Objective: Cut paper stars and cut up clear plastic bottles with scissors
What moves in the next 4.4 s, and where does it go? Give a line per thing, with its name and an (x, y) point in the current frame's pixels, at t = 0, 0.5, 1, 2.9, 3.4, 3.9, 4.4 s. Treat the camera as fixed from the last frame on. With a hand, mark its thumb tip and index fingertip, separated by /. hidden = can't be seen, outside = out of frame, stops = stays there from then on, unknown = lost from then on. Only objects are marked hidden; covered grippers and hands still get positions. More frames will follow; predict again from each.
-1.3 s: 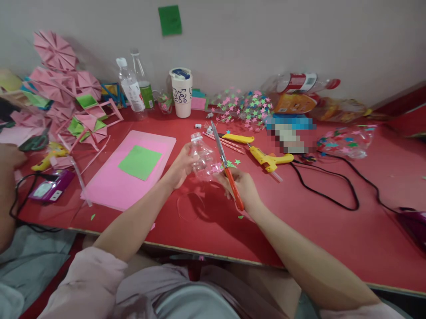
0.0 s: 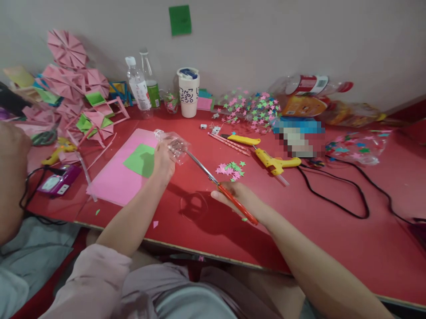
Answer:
clear plastic bottle top: (174, 146) (178, 147) (178, 147) (180, 145) (183, 146) (187, 148) (186, 148)
left hand: (174, 137)/(173, 137) (177, 137)/(176, 139) (177, 137)/(175, 138) (178, 135)/(178, 137) (183, 137)/(180, 139) (186, 141)/(183, 140) (186, 142)/(183, 139)
right hand: (207, 197)/(229, 199) (203, 196)/(218, 205) (203, 197)/(217, 206) (202, 193)/(218, 205) stops

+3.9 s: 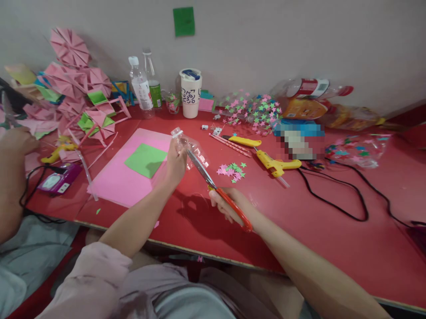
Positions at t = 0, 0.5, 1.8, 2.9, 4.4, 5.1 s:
clear plastic bottle top: (188, 149) (188, 149) (193, 152) (194, 152) (189, 149) (177, 146)
scissors with red and yellow handles: (216, 189) (216, 189) (219, 187) (220, 186) (223, 180) (221, 186)
left hand: (188, 141)/(185, 141) (188, 142)/(185, 139) (195, 147)/(189, 137) (194, 149)/(189, 136) (183, 145)/(187, 139) (178, 135)/(176, 136)
right hand: (204, 190)/(217, 204) (204, 190)/(218, 204) (207, 186)/(219, 203) (207, 188)/(220, 202) (209, 181)/(221, 195) (208, 196)/(228, 200)

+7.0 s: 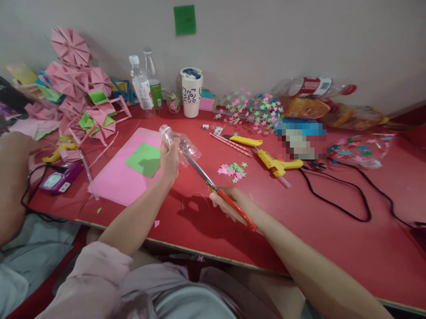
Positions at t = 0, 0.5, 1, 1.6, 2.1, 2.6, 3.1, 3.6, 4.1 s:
clear plastic bottle top: (181, 146) (179, 144) (183, 146) (188, 148) (192, 150) stops
left hand: (179, 136)/(179, 137) (178, 136)/(178, 136) (182, 136)/(182, 138) (187, 141)/(185, 140) (191, 143)/(189, 141) (191, 143)/(189, 142) (191, 143)/(189, 141) (195, 147)/(191, 142) (195, 147)/(191, 139)

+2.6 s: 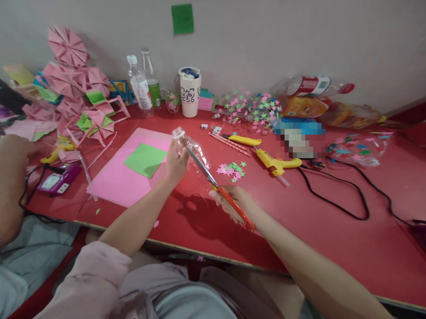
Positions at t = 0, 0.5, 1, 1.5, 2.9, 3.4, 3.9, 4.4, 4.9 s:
clear plastic bottle top: (190, 150) (190, 150) (192, 151) (192, 152) (184, 144) (182, 147) (172, 145) (178, 146) (177, 146)
scissors with red and yellow handles: (218, 188) (218, 186) (219, 186) (219, 186) (223, 177) (219, 182) (220, 188) stops
left hand: (190, 143)/(188, 142) (189, 143)/(187, 140) (193, 147)/(189, 142) (194, 147)/(189, 139) (187, 144)/(184, 135) (179, 142)/(183, 138) (172, 134)/(172, 135) (178, 137)/(178, 137) (178, 136)/(178, 137)
right hand: (206, 194)/(222, 203) (207, 189)/(219, 203) (207, 188)/(219, 203) (206, 188)/(219, 202) (211, 177)/(222, 193) (206, 187)/(222, 197) (207, 198)/(226, 202) (206, 195)/(219, 205) (205, 196)/(220, 205)

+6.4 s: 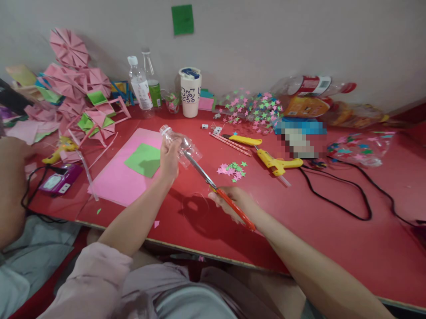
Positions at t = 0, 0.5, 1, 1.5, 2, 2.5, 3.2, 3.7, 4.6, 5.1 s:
clear plastic bottle top: (181, 146) (184, 148) (183, 147) (187, 149) (191, 151) (190, 151) (191, 151) (192, 152) (182, 144) (195, 154)
scissors with red and yellow handles: (216, 189) (217, 189) (217, 189) (218, 187) (219, 187) (220, 188) (220, 187) (221, 187) (220, 184) (225, 177)
left hand: (180, 138)/(180, 137) (185, 140)/(184, 139) (184, 140)/(183, 138) (188, 141)/(185, 139) (191, 144)/(190, 142) (190, 143)/(189, 141) (194, 146)/(190, 143) (193, 148)/(190, 143) (185, 138)/(179, 134) (196, 144)/(194, 143)
right hand: (204, 194)/(221, 205) (205, 190)/(218, 205) (206, 190)/(219, 204) (205, 192)/(221, 203) (208, 188)/(218, 203) (206, 194)/(222, 203) (208, 188)/(221, 203) (208, 189)/(222, 202) (207, 186)/(219, 201) (210, 180)/(223, 189)

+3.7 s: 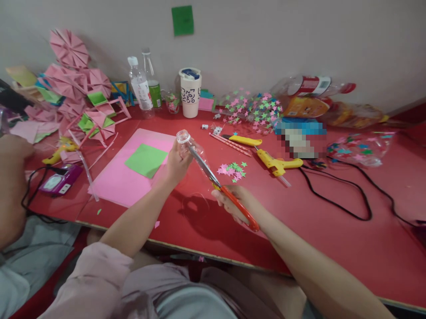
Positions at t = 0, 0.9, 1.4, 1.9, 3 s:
clear plastic bottle top: (192, 152) (182, 145) (195, 154) (208, 161) (176, 147)
scissors with red and yellow handles: (221, 187) (220, 184) (225, 178) (233, 170) (225, 174)
left hand: (194, 148)/(190, 143) (185, 138)/(179, 134) (196, 144)/(195, 143) (203, 160)/(209, 149) (180, 137)/(177, 138)
right hand: (208, 189)/(223, 202) (207, 187)/(219, 201) (210, 180)/(223, 190) (224, 178)/(229, 182) (214, 184)/(229, 191)

